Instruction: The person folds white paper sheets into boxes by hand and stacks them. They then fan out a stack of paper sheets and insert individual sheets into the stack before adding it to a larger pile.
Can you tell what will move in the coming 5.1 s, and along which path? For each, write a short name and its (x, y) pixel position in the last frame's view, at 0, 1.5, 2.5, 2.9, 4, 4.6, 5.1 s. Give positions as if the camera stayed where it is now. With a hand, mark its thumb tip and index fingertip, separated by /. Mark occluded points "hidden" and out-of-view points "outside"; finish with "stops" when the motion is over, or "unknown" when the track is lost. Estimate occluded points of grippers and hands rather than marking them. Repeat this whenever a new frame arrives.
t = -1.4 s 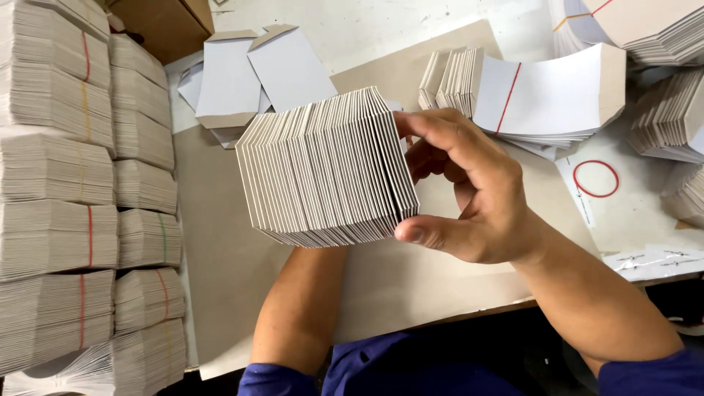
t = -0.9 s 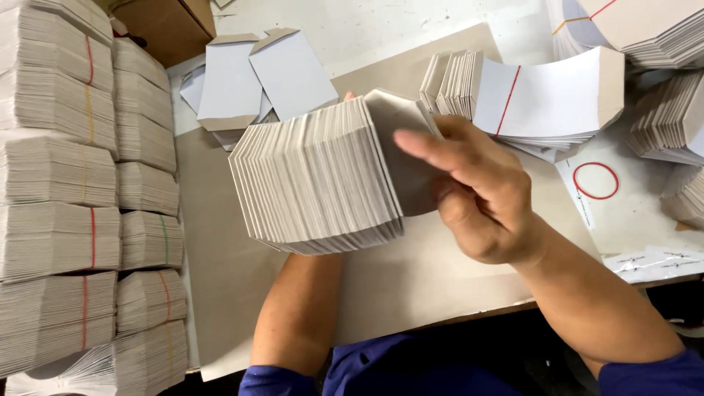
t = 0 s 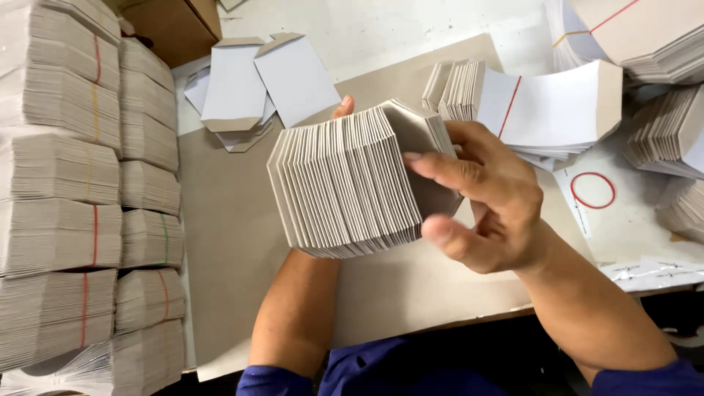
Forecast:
stack of folded paper sheets: (357, 179) (337, 191) (367, 188) (363, 187) (377, 178) (375, 172) (381, 168)
left hand: (297, 188)/(316, 188) (347, 128)/(348, 111) (342, 116)/(363, 121) (352, 131)/(344, 99) (342, 104)/(361, 104) (353, 122)/(356, 106) (314, 85)/(368, 106)
right hand: (416, 250)/(415, 152) (398, 248)/(396, 171) (420, 244)/(401, 195) (394, 269)/(399, 196) (403, 246)/(390, 185) (407, 216)/(393, 182) (373, 265)/(385, 172)

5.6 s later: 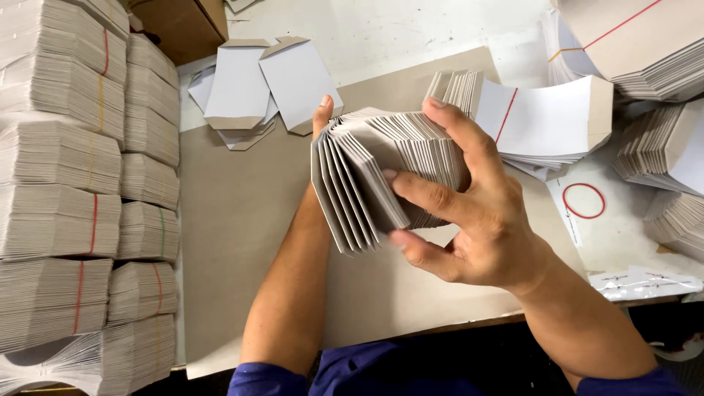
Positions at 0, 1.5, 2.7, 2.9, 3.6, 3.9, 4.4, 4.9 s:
stack of folded paper sheets: (385, 178) (443, 256) (448, 271) (457, 281) (440, 304) (433, 329) (387, 266) (293, 353)
red rubber band: (584, 201) (584, 201) (584, 201) (591, 191) (551, 352) (425, 263) hidden hidden
left hand: (325, 99)/(378, 117) (395, 281)/(364, 220) (397, 329)/(373, 263) (400, 331)/(379, 269) (397, 354)/(421, 310) (387, 373)/(390, 362) (328, 318)/(299, 298) outside/(166, 367)
right hand: (392, 240)/(391, 177) (515, 283)/(519, 208) (570, 220)/(518, 214) (574, 207)/(583, 189) (501, 383)/(537, 281) (436, 368)/(433, 268) (454, 311)/(420, 237) (385, 347)/(359, 268)

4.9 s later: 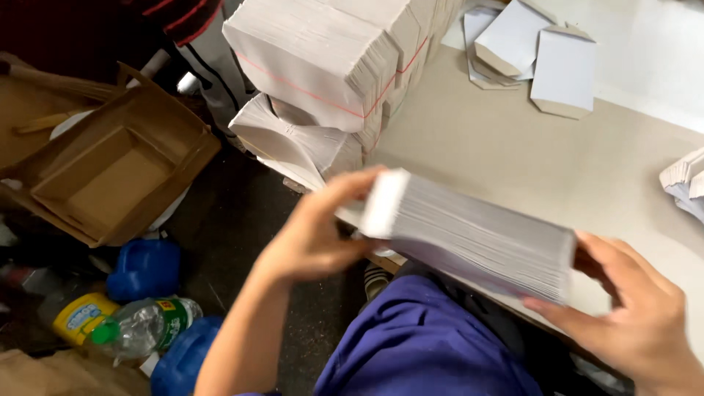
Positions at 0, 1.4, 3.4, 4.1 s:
stack of folded paper sheets: (468, 240) (296, 88) (294, 88) hidden
small pile of loose white paper sheets: (530, 53) (530, 53) (530, 53) (598, 102)
left hand: (380, 249)/(385, 175) (292, 103)/(285, 35) unknown
right hand: (533, 291)/(574, 220) (307, 160)/(351, 60) (515, 338)/(546, 315) outside

